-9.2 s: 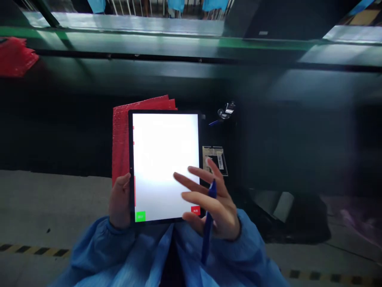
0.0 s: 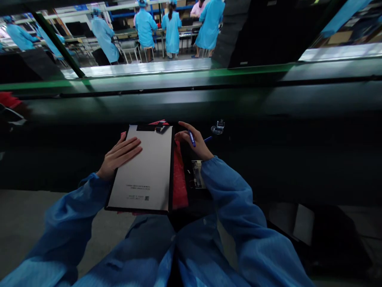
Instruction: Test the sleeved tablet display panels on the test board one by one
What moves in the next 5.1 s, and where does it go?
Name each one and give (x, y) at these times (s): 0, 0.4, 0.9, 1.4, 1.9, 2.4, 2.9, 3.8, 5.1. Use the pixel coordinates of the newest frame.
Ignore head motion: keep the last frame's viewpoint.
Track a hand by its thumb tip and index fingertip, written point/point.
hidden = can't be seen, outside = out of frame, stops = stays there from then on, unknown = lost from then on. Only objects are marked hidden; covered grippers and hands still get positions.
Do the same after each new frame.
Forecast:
tablet display panel: (142, 168) (142, 166) (148, 160) (152, 160) (158, 155) (158, 155) (158, 155) (142, 162) (109, 154)
red bubble-wrap sleeve: (178, 175) (178, 175) (178, 175) (178, 175) (178, 175) (178, 175) (178, 175) (140, 166) (109, 153)
blue pen: (192, 138) (198, 138) (193, 150) (195, 158) (197, 160) (193, 162) (200, 159) (200, 158) (178, 174)
orange test ribbon cable: hidden hidden (178, 161) (177, 154) (180, 156) (178, 159) (183, 156) (185, 156) (177, 154)
left hand: (134, 158)/(142, 148) (133, 156)/(140, 146) (128, 153)/(136, 138) (132, 154)/(133, 145) (170, 154)/(174, 149) (173, 159)/(173, 160) (132, 140)/(133, 142) (118, 151)/(120, 155) (131, 171)/(126, 157)
right hand: (178, 135)/(178, 121) (181, 135)/(181, 128) (178, 147)/(183, 142) (176, 157)/(184, 152) (178, 159)/(187, 153) (176, 161)/(183, 157) (181, 156)/(190, 153) (182, 155)/(190, 155) (156, 172)/(162, 175)

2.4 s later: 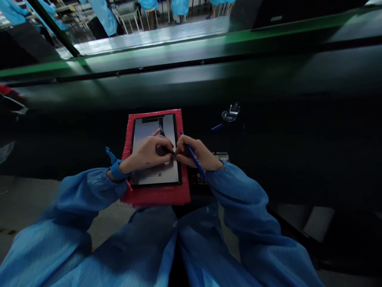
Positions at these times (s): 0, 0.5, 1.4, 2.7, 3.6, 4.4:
tablet display panel: (155, 149) (155, 149) (140, 155) (107, 146) stops
red bubble-wrap sleeve: (155, 158) (155, 158) (137, 160) (106, 146) stops
blue pen: (195, 159) (203, 156) (204, 153) (174, 177) (182, 167) (212, 165)
orange test ribbon cable: (177, 154) (184, 150) (186, 150) (175, 151) (175, 151) (198, 161)
left hand: (172, 155)/(172, 155) (124, 134)/(127, 135) (113, 144)/(117, 147) (127, 167)/(122, 150) (148, 147)/(153, 138) (140, 152)/(148, 131)
right hand: (174, 158)/(183, 152) (180, 152)/(191, 148) (183, 149)/(193, 150) (151, 170)/(158, 174) (172, 154)/(180, 157) (195, 168)/(194, 150)

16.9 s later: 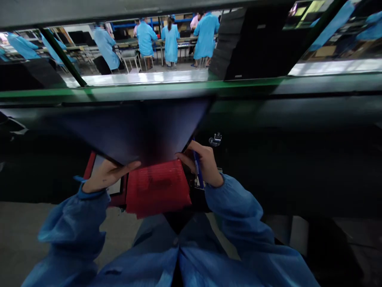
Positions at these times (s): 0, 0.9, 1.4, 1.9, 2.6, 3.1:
tablet display panel: (134, 129) (149, 162) (153, 162) stops
blue pen: (198, 166) (201, 147) (191, 158) (191, 162) (194, 159) (190, 162)
orange test ribbon cable: hidden (185, 144) (178, 154) (177, 159) (180, 156) (176, 159)
left hand: (142, 162)/(142, 160) (138, 152)/(146, 142) (169, 155)/(175, 152) (170, 161)/(173, 160) (132, 151)/(132, 148) (157, 158)/(162, 149)
right hand: (176, 153)/(176, 152) (187, 141)/(192, 141) (175, 157)/(183, 152) (174, 163)/(183, 157) (178, 159)/(183, 155) (173, 163)/(179, 157)

